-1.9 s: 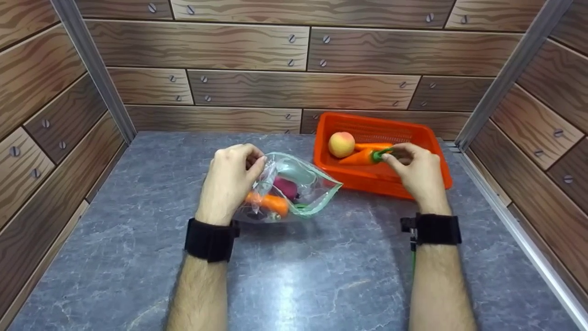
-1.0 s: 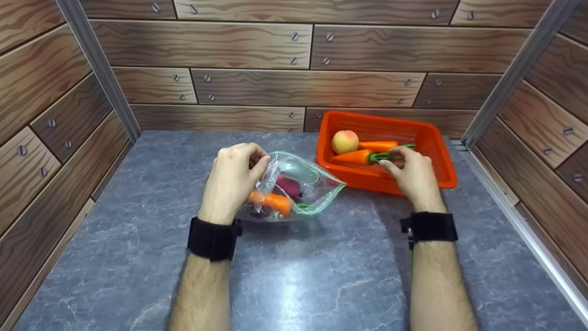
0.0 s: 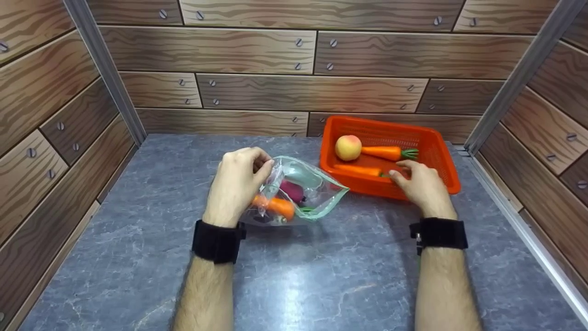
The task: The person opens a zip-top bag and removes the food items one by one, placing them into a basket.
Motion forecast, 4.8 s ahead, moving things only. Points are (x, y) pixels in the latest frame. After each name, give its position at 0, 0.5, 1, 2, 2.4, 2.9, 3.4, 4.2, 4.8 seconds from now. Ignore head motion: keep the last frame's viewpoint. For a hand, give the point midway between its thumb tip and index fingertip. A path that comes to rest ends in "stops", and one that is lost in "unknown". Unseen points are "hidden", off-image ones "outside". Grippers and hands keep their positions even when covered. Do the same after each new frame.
left hand: (282, 168) (282, 168) (282, 169) (282, 168) (281, 168) (287, 166) (293, 168) (302, 170) (301, 169)
right hand: (398, 171) (385, 150) (356, 157) (312, 184) (308, 190) (305, 196) (310, 209) (317, 225) (318, 214)

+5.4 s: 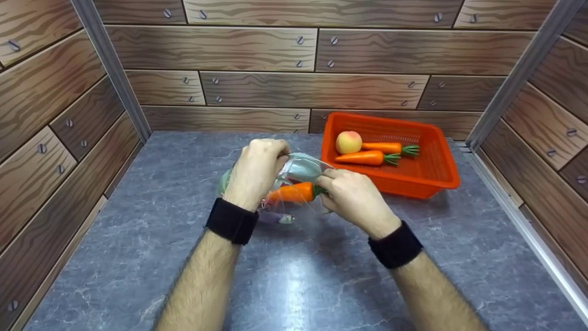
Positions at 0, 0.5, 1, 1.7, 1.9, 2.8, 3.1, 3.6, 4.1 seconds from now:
orange carrot with green top: (294, 193) (307, 182) (324, 171) (358, 154) (369, 149) (383, 150) (380, 159) (376, 165) (374, 169)
left hand: (298, 162) (295, 160) (292, 160) (288, 159) stops
right hand: (329, 194) (341, 185) (361, 176) (396, 160) (405, 157) (414, 164) (410, 170) (404, 173) (399, 175)

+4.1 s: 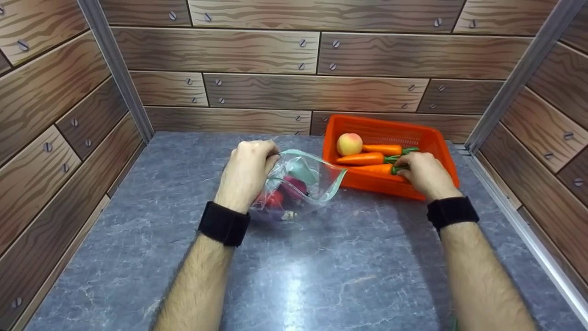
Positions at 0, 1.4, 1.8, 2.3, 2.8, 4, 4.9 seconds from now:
right hand: (399, 176) (394, 173) (388, 160) (382, 152) (364, 158) (321, 185) (305, 197)

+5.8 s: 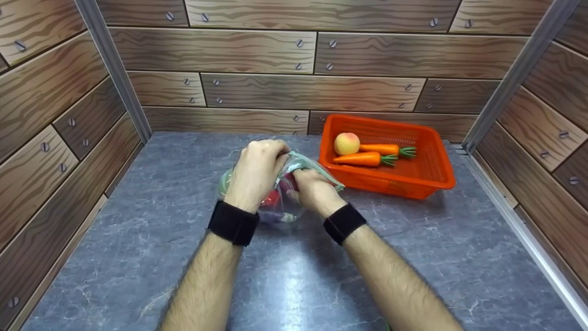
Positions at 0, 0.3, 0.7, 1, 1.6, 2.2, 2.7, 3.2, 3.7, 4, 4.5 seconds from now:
clear zip-top bag: (282, 186) (282, 187) (281, 184) (281, 184) (283, 182) (287, 179) stops
purple sweet potato: (288, 184) (289, 183) (290, 180) (292, 175) (297, 165) (305, 155) (311, 145) (318, 138) (336, 128) (351, 122) (374, 120)
left hand: (298, 160) (299, 160) (297, 158) (296, 157) (294, 157) (293, 156) (290, 155) (288, 154) stops
right hand: (300, 189) (299, 188) (303, 185) (305, 182) (311, 170) (320, 159) (330, 149) (342, 143) (362, 133) (379, 126) (400, 126)

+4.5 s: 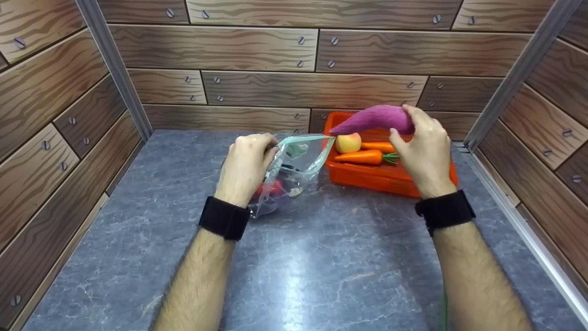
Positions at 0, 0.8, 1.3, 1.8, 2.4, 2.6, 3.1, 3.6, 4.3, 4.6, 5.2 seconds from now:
purple sweet potato: (377, 118) (384, 143) (382, 153) (381, 158) (381, 160) (381, 162) (388, 167) stops
left hand: (287, 153) (287, 154) (287, 155) (288, 155) (287, 155) (288, 154) (289, 155) (290, 156) (290, 156) (292, 158) (296, 163)
right hand: (403, 124) (407, 145) (406, 154) (405, 161) (406, 163) (408, 163) (404, 152) (384, 144) (343, 159) (329, 166) (313, 177)

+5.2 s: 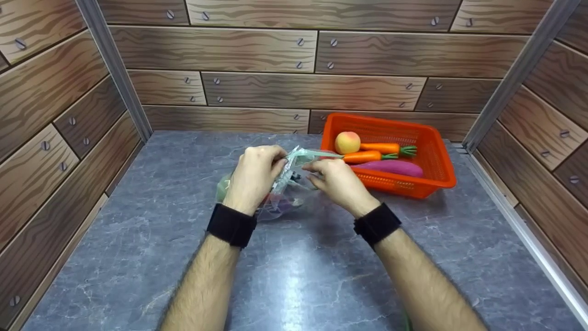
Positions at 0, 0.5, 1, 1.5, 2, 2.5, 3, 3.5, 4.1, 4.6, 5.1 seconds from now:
dark purple eggplant: (277, 208) (277, 208) hidden hidden hidden hidden (286, 200) (298, 186) (309, 171) (318, 160) (335, 150)
left hand: (296, 164) (296, 167) (297, 170) (297, 172) (297, 172) (296, 172) (293, 167) (291, 164) (287, 160) stops
right hand: (313, 178) (306, 190) (308, 209) (304, 214) (305, 214) unknown

